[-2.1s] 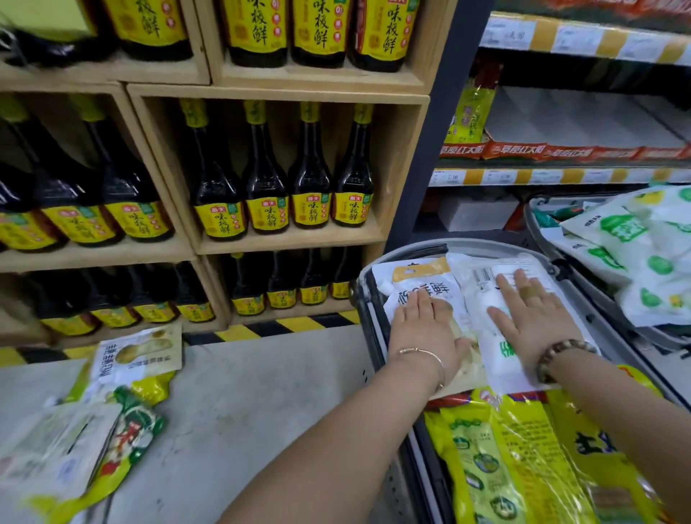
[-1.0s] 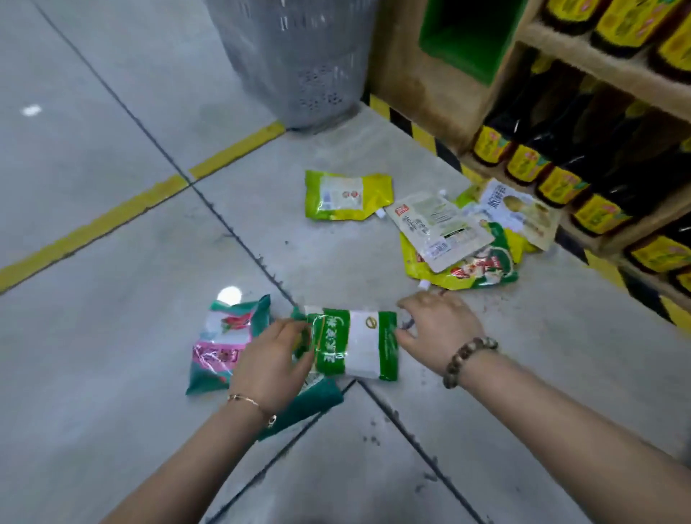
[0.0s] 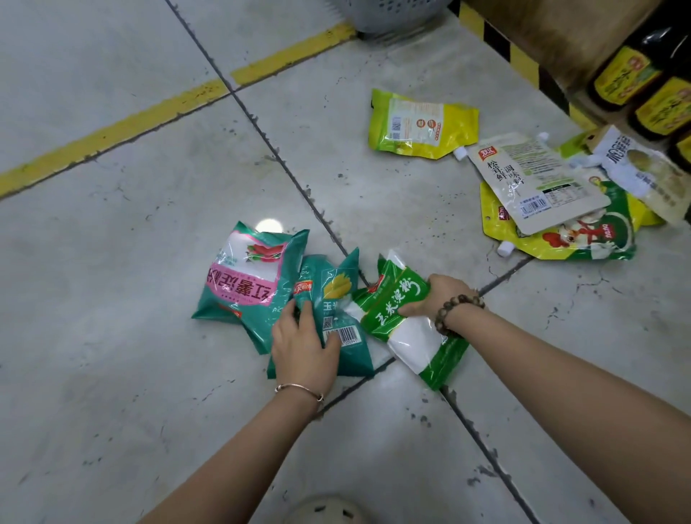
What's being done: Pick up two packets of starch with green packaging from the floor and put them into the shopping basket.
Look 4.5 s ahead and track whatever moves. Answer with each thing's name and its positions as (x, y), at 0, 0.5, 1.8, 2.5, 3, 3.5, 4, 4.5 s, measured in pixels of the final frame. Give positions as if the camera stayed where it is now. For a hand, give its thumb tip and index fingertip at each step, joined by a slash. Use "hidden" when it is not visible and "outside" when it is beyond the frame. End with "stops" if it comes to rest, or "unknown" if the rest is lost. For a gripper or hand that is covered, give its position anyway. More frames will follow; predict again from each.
green and white corn starch packet: (408, 321) (345, 306) (338, 322) (686, 421) hidden hidden hidden hidden
teal starch packet with corn picture: (329, 316) (280, 341) (427, 312) outside hidden hidden hidden hidden
left hand: (332, 325)/(303, 292) (365, 328)/(350, 306) (339, 332)/(332, 319) (629, 400)/(652, 398) unknown
right hand: (394, 305)/(426, 287) (361, 293)/(362, 283) (442, 296)/(450, 291) outside unknown

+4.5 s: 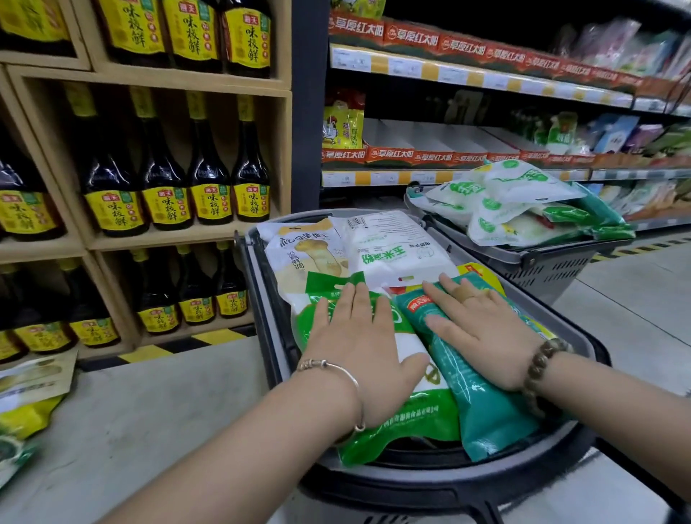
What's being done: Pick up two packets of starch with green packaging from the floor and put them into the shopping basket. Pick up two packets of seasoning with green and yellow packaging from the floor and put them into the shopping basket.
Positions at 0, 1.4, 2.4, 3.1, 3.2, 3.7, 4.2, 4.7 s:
right hand: (427, 316)/(418, 274) outside outside outside outside outside outside outside

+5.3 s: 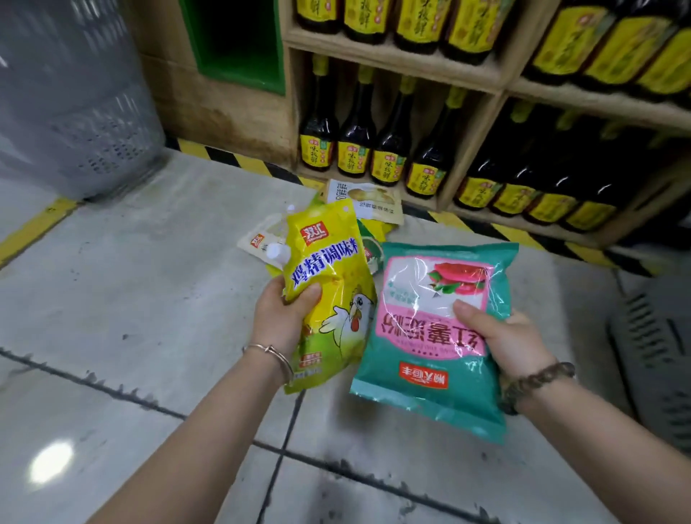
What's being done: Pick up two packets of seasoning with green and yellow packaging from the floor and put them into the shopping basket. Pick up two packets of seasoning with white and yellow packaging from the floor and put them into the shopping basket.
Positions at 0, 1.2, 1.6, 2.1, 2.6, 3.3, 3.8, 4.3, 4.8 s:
teal and pink sweet potato starch packet: (437, 330) hidden hidden outside outside outside hidden hidden hidden
yellow chicken seasoning spout pouch: (327, 294) outside outside outside outside outside outside hidden hidden
white mushroom seasoning spout pouch: (265, 240) (265, 240) (265, 240) (265, 240) (265, 240) (265, 240) (265, 240) (265, 240) (297, 236)
left hand: (318, 286)/(312, 279) outside outside outside outside outside outside (352, 174)/(343, 152) (333, 266)/(317, 240)

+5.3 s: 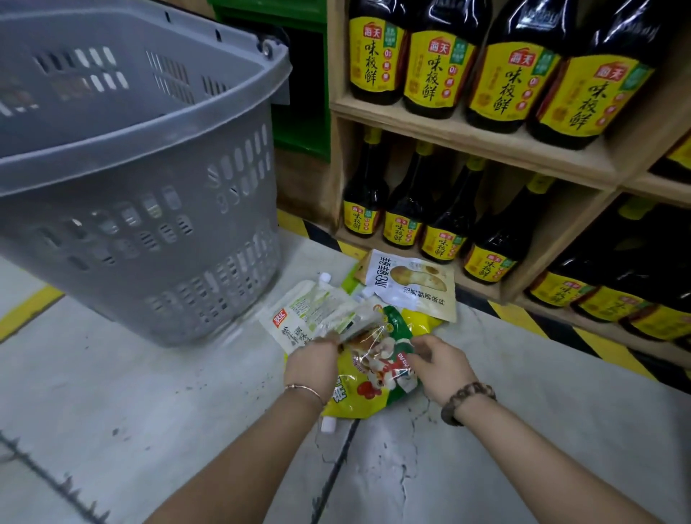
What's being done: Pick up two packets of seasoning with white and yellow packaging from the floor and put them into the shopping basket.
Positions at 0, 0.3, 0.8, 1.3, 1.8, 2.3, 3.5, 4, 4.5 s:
white mushroom seasoning spout pouch: (318, 317) (349, 328) (343, 389) (298, 418) (282, 428) (293, 415) hidden hidden hidden
yellow and green rooster seasoning pouch: (369, 370) (369, 370) (371, 367) (372, 365) (371, 378) (391, 363) hidden hidden hidden
left hand: (316, 355)/(331, 330) (324, 354)/(335, 359) (297, 389)/(318, 385) (283, 404)/(281, 396) (269, 412)/(269, 411) (281, 400)/(277, 394) unknown
right hand: (405, 352)/(406, 340) (381, 336)/(344, 371) (357, 373)/(361, 339) (342, 354)/(349, 333) (362, 374)/(352, 323) (382, 358)/(391, 348) unknown

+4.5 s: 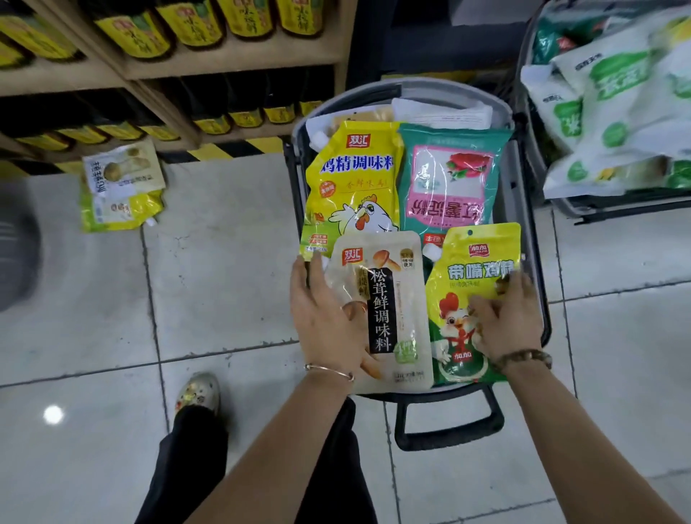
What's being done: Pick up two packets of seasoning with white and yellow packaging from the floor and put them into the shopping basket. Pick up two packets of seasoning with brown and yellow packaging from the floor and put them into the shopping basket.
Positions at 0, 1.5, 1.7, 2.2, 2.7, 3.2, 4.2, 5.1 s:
yellow and green rooster seasoning pouch: (473, 305) (414, 278) stops
brown and white seasoning spout pouch: (123, 170) (123, 170) (123, 170) (123, 170) (121, 170) (110, 169) (89, 265) (19, 259)
left hand: (358, 303)/(319, 250) (161, 300)/(137, 271) (86, 311)/(64, 290) (46, 276)/(47, 266) (113, 253)/(111, 246) (103, 253)/(96, 244) (86, 267)/(86, 270) (18, 263)/(2, 257)
right hand: (471, 295)/(507, 273) (303, 280)/(300, 254) (198, 269)/(197, 245) (99, 222)/(105, 210) (138, 202)/(119, 177) (117, 167)/(111, 158) (120, 209)/(129, 172) (121, 202)/(134, 200)

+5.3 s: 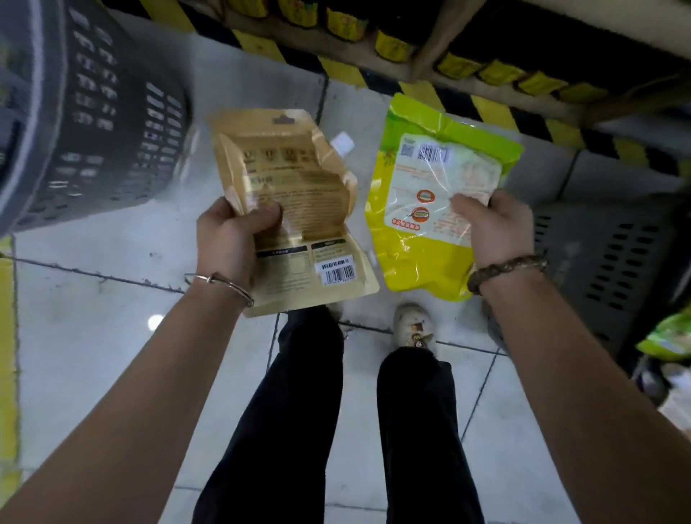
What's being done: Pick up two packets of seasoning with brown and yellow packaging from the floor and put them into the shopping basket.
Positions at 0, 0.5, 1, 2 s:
brown and white seasoning spout pouch: (294, 211) (589, 361) outside outside
yellow chicken seasoning spout pouch: (437, 197) outside outside outside
left hand: (284, 211)/(274, 198) (555, 350)/(559, 327) outside outside
right hand: (451, 199)/(452, 191) outside outside outside

